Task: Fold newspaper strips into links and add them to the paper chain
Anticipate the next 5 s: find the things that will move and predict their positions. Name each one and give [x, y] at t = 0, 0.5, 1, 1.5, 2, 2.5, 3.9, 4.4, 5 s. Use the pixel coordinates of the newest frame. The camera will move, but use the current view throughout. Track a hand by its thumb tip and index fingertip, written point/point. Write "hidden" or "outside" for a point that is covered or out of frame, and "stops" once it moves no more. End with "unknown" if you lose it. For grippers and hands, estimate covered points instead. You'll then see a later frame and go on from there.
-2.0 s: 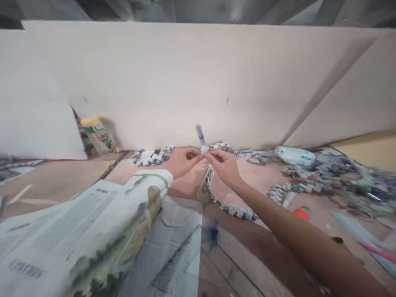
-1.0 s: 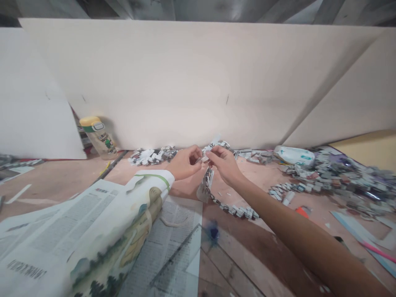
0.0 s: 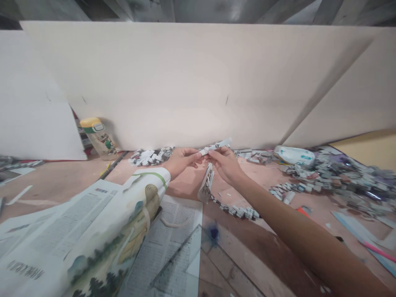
folded newspaper strip link: [213, 148] [218, 153] [220, 150] [220, 149] [220, 151] [219, 151] [198, 159] [198, 154] [200, 152]
right hand: [209, 150]/[213, 154] [207, 154]/[207, 151] [208, 152]/[207, 150] [209, 150]/[208, 150] [208, 152]/[207, 151] [209, 152]/[209, 149] [199, 173]/[193, 174] [199, 167]/[197, 168] [201, 160]/[204, 158]

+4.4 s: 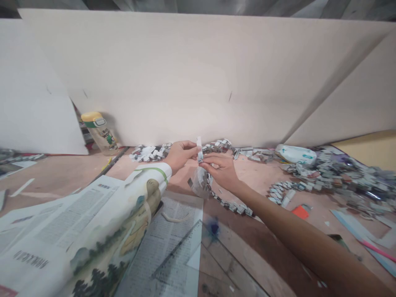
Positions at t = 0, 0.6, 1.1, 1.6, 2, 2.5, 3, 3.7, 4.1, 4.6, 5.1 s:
folded newspaper strip link: [200, 151] [202, 149] [203, 151] [210, 153] [207, 148] [206, 149] [204, 154] [205, 153] [204, 152] [198, 151] [198, 150]
left hand: [204, 148]/[200, 150] [205, 148]/[202, 150] [207, 151]/[204, 151] [205, 157]/[212, 151] [203, 151]/[207, 149] [208, 153]/[204, 160] [208, 156]/[205, 161] [207, 153]/[203, 160] [206, 153]/[203, 158] [207, 154]/[207, 154] [202, 150]/[198, 155]
right hand: [201, 163]/[199, 164] [203, 157]/[206, 154] [204, 153]/[207, 155] [207, 152]/[209, 152] [208, 151]/[210, 144] [209, 154]/[206, 146] [207, 156]/[202, 152] [208, 155]/[203, 151] [207, 156]/[202, 151] [205, 157]/[200, 151] [209, 152]/[207, 147]

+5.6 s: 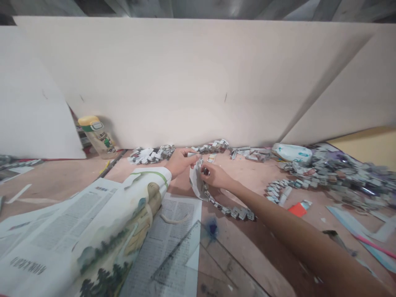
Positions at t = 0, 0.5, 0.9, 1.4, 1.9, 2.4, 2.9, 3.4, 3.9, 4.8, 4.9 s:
folded newspaper strip link: [193, 154] [194, 144] [195, 148] [199, 150] [202, 146] [203, 149] [205, 148] [205, 150] [203, 149] [203, 151] [202, 153]
zigzag newspaper chain: [223, 209] [223, 208] [215, 211] [215, 213] [224, 206] [219, 216] [221, 215] [228, 211] [221, 217] [219, 220] [219, 220]
left hand: [203, 157]/[200, 160] [196, 146]/[197, 146] [197, 146]/[199, 146] [203, 147]/[207, 150] [199, 145]/[205, 146] [204, 150]/[207, 151] [204, 153]/[208, 149] [202, 153]/[202, 146] [203, 151]/[201, 152] stops
right hand: [202, 175]/[203, 174] [202, 165]/[207, 158] [201, 161]/[203, 150] [200, 153]/[202, 156] [206, 149]/[206, 156] [202, 155]/[205, 148] [211, 147]/[214, 147] [210, 146]/[210, 142] [206, 156]/[203, 147] [208, 152]/[210, 155] [208, 152]/[211, 157]

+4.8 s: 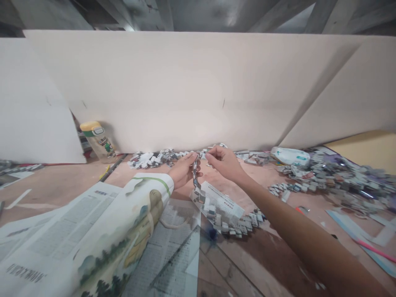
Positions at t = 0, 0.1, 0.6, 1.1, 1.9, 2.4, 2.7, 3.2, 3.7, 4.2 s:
left hand: [200, 153]/[200, 156] [200, 156]/[200, 156] [201, 179]/[200, 160] [205, 181]/[202, 173] [208, 164]/[203, 158] [208, 164]/[201, 159] [209, 165]/[201, 160] [209, 166]/[201, 158] [209, 165]/[202, 158] [210, 167]/[203, 162]
right hand: [207, 156]/[208, 159] [206, 156]/[210, 161] [206, 152]/[210, 156] [203, 155]/[204, 157] [212, 147]/[216, 152] [208, 154]/[213, 156] [209, 154]/[213, 156] [211, 153]/[214, 157] [208, 155]/[209, 158] [208, 157]/[209, 160]

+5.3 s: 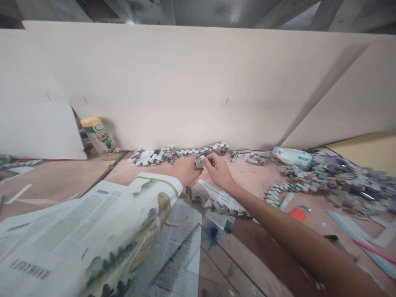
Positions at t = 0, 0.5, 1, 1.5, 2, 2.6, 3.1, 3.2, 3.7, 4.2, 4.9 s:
folded newspaper strip link: [200, 162] [201, 162] [199, 157] [201, 156] [204, 157] [203, 154] [204, 155] [204, 156] [200, 165] [200, 168] [200, 171]
zigzag newspaper chain: [213, 205] [212, 208] [214, 203] [215, 202] [217, 210] [217, 213] [217, 214] stops
left hand: [201, 168]/[199, 159] [206, 167]/[201, 159] [203, 164]/[197, 156] [205, 166]/[200, 156] [204, 164]/[203, 168] [206, 158]/[205, 151] [202, 152]/[205, 153] [203, 153]/[204, 156] [200, 166]/[201, 168] [198, 167]/[200, 169] [197, 172]/[200, 173]
right hand: [205, 160]/[206, 164] [207, 159]/[208, 162] [203, 158]/[208, 165] [206, 157]/[209, 161] [209, 162]/[202, 152] [209, 156]/[209, 158] [209, 155]/[208, 156] [208, 157]/[209, 157] [203, 168]/[204, 167] [201, 169]/[202, 168] [202, 175]/[203, 171]

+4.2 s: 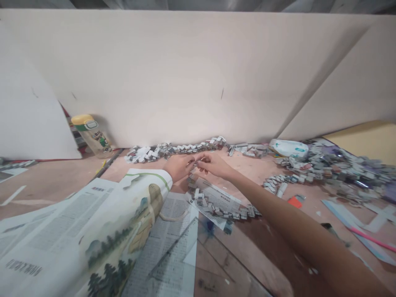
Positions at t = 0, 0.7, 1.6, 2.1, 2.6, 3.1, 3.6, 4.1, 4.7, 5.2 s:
folded newspaper strip link: [196, 163] [196, 165] [196, 156] [198, 156] [198, 155] [200, 154] [200, 154] hidden hidden hidden
small rectangular newspaper piece: [217, 201] [217, 201] [217, 201] [217, 201] [217, 201] [217, 201] [217, 201] [217, 201] [216, 202] [207, 166]
left hand: [194, 162]/[196, 163] [193, 167]/[196, 168] [197, 160]/[200, 154] [197, 156]/[200, 153] [197, 155]/[198, 152] [199, 155]/[200, 152] [199, 156]/[199, 151] [189, 151]/[189, 151] [191, 158]/[192, 155] [198, 156]/[200, 153]
right hand: [196, 164]/[198, 162] [198, 170]/[199, 166] [200, 158]/[201, 158] [200, 155]/[201, 156] [201, 153]/[202, 154] [202, 152]/[202, 152] [202, 151]/[203, 152] [203, 189]/[197, 175] [202, 189]/[202, 187] [212, 153]/[211, 145]

